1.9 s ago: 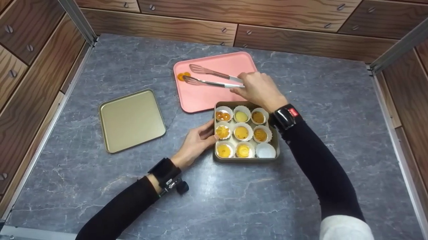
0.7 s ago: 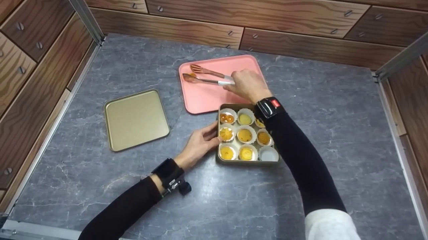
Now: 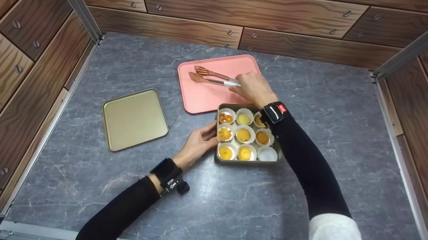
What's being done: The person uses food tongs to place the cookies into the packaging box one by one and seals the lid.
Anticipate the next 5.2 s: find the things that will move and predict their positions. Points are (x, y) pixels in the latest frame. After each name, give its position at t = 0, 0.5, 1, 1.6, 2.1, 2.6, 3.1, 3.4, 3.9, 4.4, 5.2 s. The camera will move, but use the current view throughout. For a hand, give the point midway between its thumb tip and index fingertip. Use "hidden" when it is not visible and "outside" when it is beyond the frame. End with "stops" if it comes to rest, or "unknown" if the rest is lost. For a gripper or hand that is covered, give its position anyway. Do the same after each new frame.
metal food tongs: (230, 81) (236, 80) (239, 82) (248, 85) (261, 94) (275, 107) (291, 121) (302, 130) (314, 147) (322, 153) (319, 151)
pretzel-shaped cookie: (199, 76) (204, 78) (207, 77) (214, 77) (222, 81) (233, 91) (245, 103) (254, 111) (260, 131) (266, 143) (266, 154)
right hand: (240, 92) (246, 90) (249, 94) (258, 97) (269, 105) (283, 120) (299, 132) (310, 140) (323, 156) (331, 159) (332, 159)

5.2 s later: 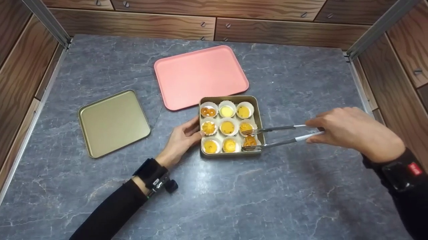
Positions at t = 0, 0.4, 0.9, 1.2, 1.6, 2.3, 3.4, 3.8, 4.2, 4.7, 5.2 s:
metal food tongs: (299, 133) (299, 133) (300, 133) (293, 120) (290, 106) (297, 109) stops
left hand: (209, 128) (208, 128) (209, 128) (209, 128) (209, 128) (209, 128) (206, 128) (167, 115) (124, 112) (94, 121) (88, 122)
right hand: (312, 139) (310, 140) (310, 142) (304, 130) (300, 112) (306, 118) (302, 124) (304, 110) (295, 111) (290, 111) (285, 112)

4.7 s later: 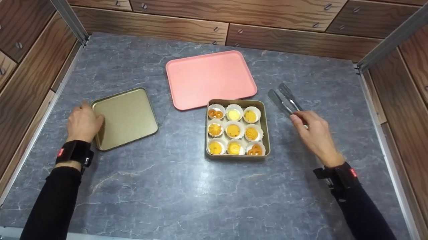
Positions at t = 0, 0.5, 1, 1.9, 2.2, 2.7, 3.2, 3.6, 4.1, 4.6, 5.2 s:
square gold tin lid: (124, 119) (120, 122) (139, 95) (239, 100) (245, 117) (242, 115) (238, 120) (239, 124) stops
left hand: (104, 115) (99, 115) (122, 99) (211, 110) (224, 126) (211, 116) (216, 125) (216, 129) (215, 131) (216, 131) (223, 122)
right hand: (297, 118) (291, 119) (286, 119) (271, 111) (276, 112) (274, 120) (269, 124) (270, 125) (270, 127) (271, 128) (267, 122)

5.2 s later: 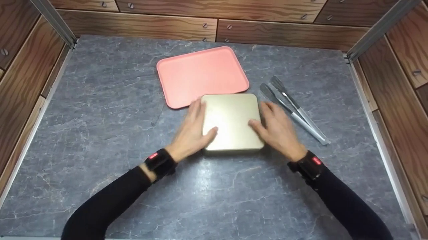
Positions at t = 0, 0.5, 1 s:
left hand: (217, 118) (225, 113) (224, 113)
right hand: (260, 115) (249, 109) (249, 109)

